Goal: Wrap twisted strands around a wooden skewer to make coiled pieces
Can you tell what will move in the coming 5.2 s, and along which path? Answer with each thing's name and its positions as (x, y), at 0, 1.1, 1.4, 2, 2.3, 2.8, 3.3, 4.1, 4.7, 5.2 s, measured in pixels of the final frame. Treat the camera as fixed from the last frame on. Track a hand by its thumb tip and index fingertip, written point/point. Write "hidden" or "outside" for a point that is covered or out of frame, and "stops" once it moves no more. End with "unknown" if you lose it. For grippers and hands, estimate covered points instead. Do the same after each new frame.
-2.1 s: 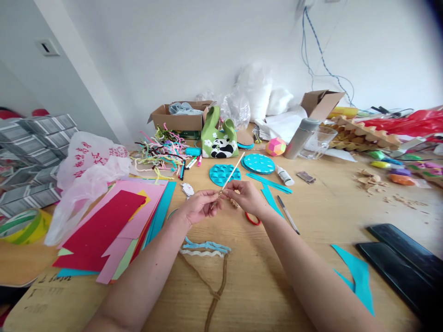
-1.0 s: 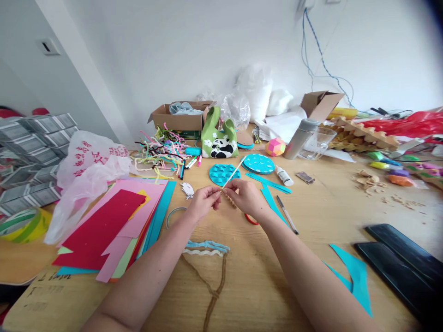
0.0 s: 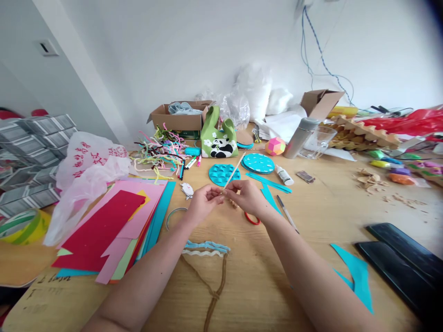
left hand: (226, 198)/(223, 194) (227, 197)/(224, 198) (227, 195)/(225, 197) (228, 191)/(226, 197) (226, 192)/(220, 196) (228, 192)/(221, 193) (225, 189)/(220, 195) stops
right hand: (225, 192)/(226, 197) (227, 193)/(226, 197) (226, 190)/(226, 195) (228, 191)/(229, 197) (226, 191)/(227, 196) (224, 187)/(228, 193) (226, 187)/(226, 192) (220, 188)/(222, 194) (221, 187)/(222, 193) (223, 183)/(223, 195)

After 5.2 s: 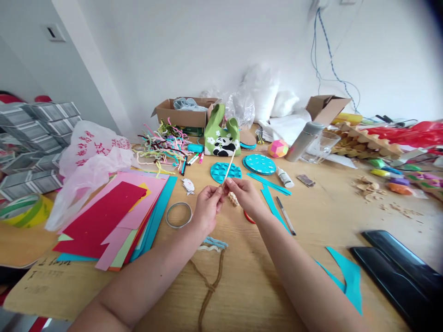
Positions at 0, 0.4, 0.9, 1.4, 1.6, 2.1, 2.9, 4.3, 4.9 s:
wooden skewer: (226, 177) (227, 176) (229, 180) (225, 180) (228, 181) (224, 181) (222, 184) (226, 186) (229, 185)

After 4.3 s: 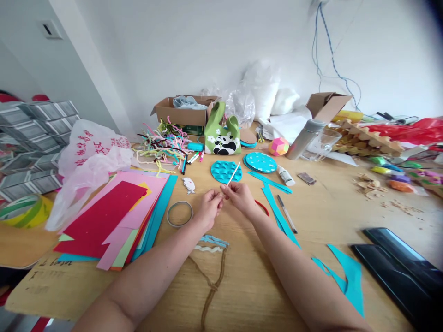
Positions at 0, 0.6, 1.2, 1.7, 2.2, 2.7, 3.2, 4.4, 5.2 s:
wooden skewer: (228, 185) (231, 184) (231, 190) (235, 188) (247, 179) (212, 222) stops
brown twisted strand: (224, 192) (227, 193) (229, 197) (230, 199) (214, 192) (214, 191) (217, 189) (228, 188) (230, 187)
left hand: (226, 192)/(222, 200) (230, 194)/(228, 195) (235, 199)/(234, 202) (235, 201)/(237, 203) (218, 186)/(218, 189) (211, 181)/(209, 185) (218, 185)/(219, 190) (230, 193)/(226, 191) (229, 194)/(226, 194)
right hand: (221, 185)/(226, 196) (227, 180)/(229, 191) (230, 179)/(231, 189) (235, 176)/(235, 185) (250, 168)/(247, 176) (217, 193)/(220, 203) (217, 191)/(218, 200) (231, 183)/(230, 186) (235, 177)/(234, 183)

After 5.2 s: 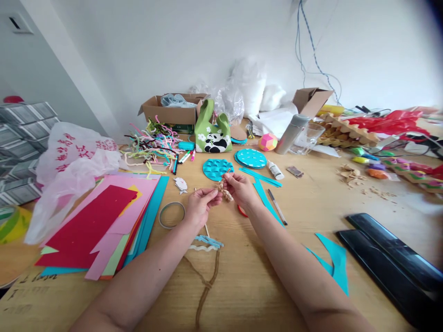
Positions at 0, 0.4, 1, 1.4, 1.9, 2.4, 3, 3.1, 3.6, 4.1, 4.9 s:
brown twisted strand: (221, 184) (219, 185) (220, 182) (220, 185) (218, 186) (217, 185) (219, 185) (218, 185) (211, 185) (208, 183) (206, 189)
left hand: (220, 192)/(217, 192) (219, 192)/(215, 191) (217, 187)/(219, 191) (222, 192)/(219, 194) (218, 188)/(219, 192) (212, 184)/(219, 187) (220, 190)/(221, 191) (220, 191)/(221, 193) (210, 182)/(208, 185) (213, 185)/(214, 187) (209, 181)/(209, 187)
right hand: (225, 175)/(225, 180) (224, 176)/(223, 180) (225, 175)/(222, 177) (221, 178)/(223, 183) (219, 178)/(223, 184) (220, 179)/(224, 183) (215, 184)/(219, 190) (215, 185)/(220, 192) (214, 182)/(219, 191) (210, 195)/(216, 201) (212, 204)/(214, 208)

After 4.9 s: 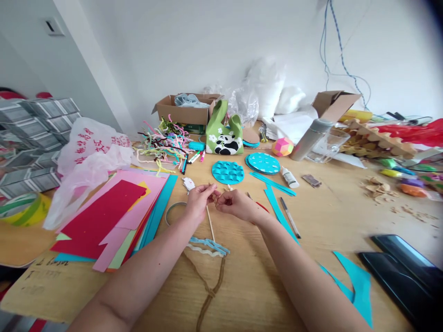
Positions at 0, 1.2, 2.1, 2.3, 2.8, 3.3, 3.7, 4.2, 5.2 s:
brown twisted strand: (215, 192) (232, 176) (235, 177) (235, 177) (235, 181) (236, 181) stops
left hand: (219, 184)/(218, 190) (229, 193)/(228, 190) (227, 192)/(228, 192) (227, 192)/(227, 192) (226, 191)/(225, 193) (226, 193)/(225, 194) (226, 194)/(225, 196) (224, 194)/(224, 196) (229, 195)/(225, 195)
right hand: (220, 208)/(222, 212) (226, 186)/(230, 192) (227, 185)/(229, 191) (226, 187)/(229, 190) (226, 189)/(227, 191) (224, 191)/(227, 197) (225, 193)/(225, 198) (224, 193)/(225, 198) (229, 186)/(232, 188)

